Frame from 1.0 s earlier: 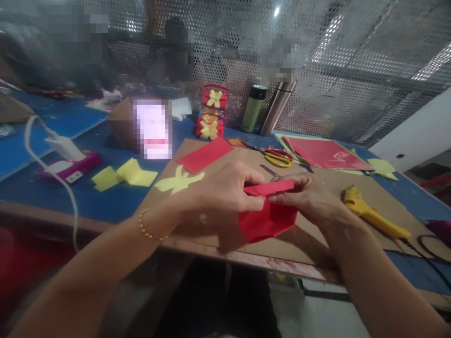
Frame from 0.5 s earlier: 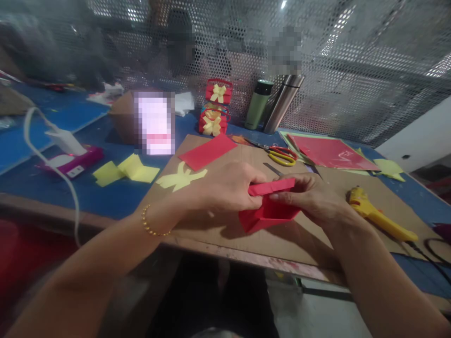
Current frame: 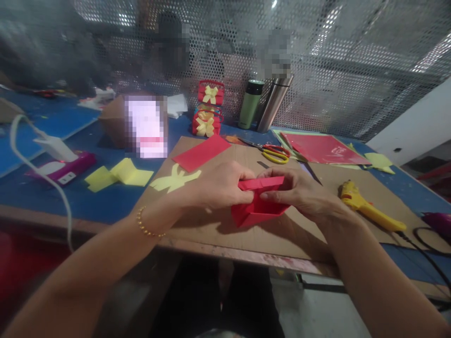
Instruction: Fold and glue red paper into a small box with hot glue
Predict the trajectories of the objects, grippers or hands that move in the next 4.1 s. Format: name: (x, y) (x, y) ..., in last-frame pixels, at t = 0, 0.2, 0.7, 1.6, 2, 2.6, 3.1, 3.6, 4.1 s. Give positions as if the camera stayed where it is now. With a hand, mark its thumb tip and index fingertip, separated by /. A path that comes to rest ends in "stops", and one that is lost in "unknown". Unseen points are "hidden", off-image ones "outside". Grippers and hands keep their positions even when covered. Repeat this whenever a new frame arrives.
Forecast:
folded red paper box: (259, 201) (260, 203) (262, 206) (299, 175) (299, 180) (292, 183) (288, 179) (284, 177) (266, 187)
left hand: (249, 198)/(249, 202) (252, 198)/(246, 203) (250, 203)/(244, 205) (269, 192)/(268, 197) (276, 191)/(270, 197) (260, 192)/(250, 199) (257, 191)/(252, 200) (246, 190)/(239, 198) (264, 195)/(260, 175)
right hand: (257, 198)/(259, 187) (254, 202)/(259, 191) (254, 202)/(261, 198) (297, 165)/(304, 166) (295, 172)/(309, 169) (290, 176)/(298, 171) (288, 173)/(296, 171) (283, 172)/(291, 170) (266, 184)/(274, 188)

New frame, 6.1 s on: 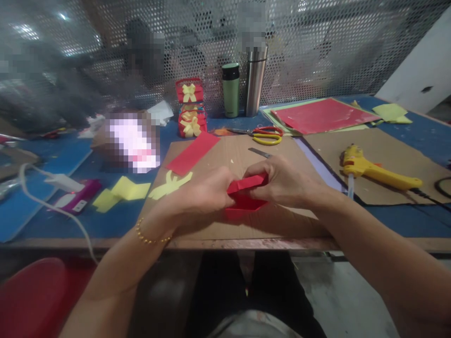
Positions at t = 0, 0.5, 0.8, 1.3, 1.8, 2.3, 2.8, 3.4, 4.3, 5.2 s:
folded red paper box: (246, 195) (249, 193) (245, 187) (244, 184) (244, 169) (247, 161) (232, 150) (238, 158) (238, 166) (245, 171)
left hand: (245, 207)/(226, 209) (243, 195)/(242, 201) (242, 189)/(241, 191) (241, 185)/(240, 190) (235, 176)/(239, 168) (247, 165)/(246, 155) (236, 152)/(232, 152) (241, 161)/(236, 158) (241, 163)/(236, 155) (223, 170)/(235, 160)
right hand: (246, 193)/(256, 197) (243, 185)/(244, 186) (261, 184)/(249, 173) (253, 186)/(249, 181) (249, 170)/(245, 168) (248, 162)/(246, 158) (244, 157)/(247, 170) (245, 155)/(244, 162) unknown

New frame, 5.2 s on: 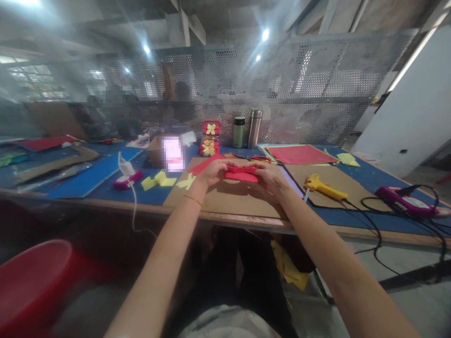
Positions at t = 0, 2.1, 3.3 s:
folded red paper box: (242, 175) (240, 184) (243, 179)
left hand: (228, 172)/(236, 167) (242, 176)/(238, 180) (239, 170)/(234, 175)

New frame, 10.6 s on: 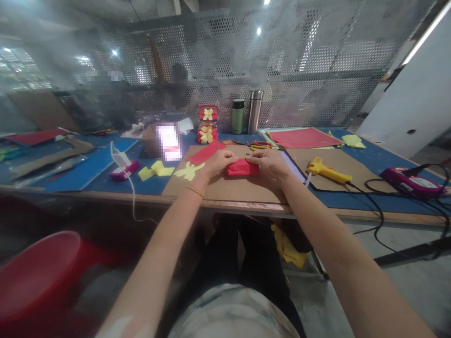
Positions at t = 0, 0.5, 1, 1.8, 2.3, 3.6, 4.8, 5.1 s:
long red paper strip: (206, 152) (206, 152) (206, 152) (206, 152) (206, 152) (202, 154) (213, 147) (220, 136)
left hand: (239, 160)/(230, 166) (237, 158)/(229, 164) (236, 160)/(229, 166) (238, 158)/(228, 166) (228, 161)/(234, 160) (217, 157)/(222, 148) (207, 152)/(208, 152) (206, 147)/(211, 144)

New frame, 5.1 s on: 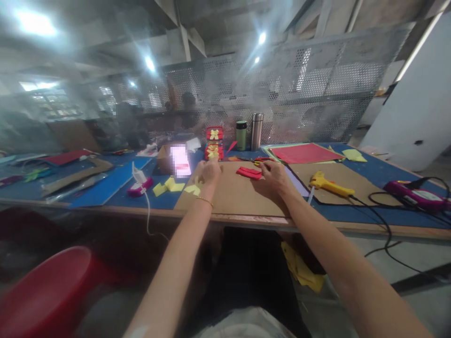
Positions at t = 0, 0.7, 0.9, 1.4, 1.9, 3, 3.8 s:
long red paper strip: (227, 153) (245, 190) (244, 187) (241, 185) (242, 187) (242, 189) (249, 201)
left hand: (215, 163)/(219, 160) (226, 194)/(230, 194) (219, 191)/(223, 193) (220, 185)/(220, 188) (220, 185)/(220, 186) (218, 189)/(222, 189) (239, 214)/(241, 202)
right hand: (260, 165)/(257, 167) (264, 193)/(261, 196) (264, 190)/(263, 195) (263, 184)/(264, 190) (263, 186)/(262, 185) (266, 187)/(262, 189) (270, 207)/(267, 209)

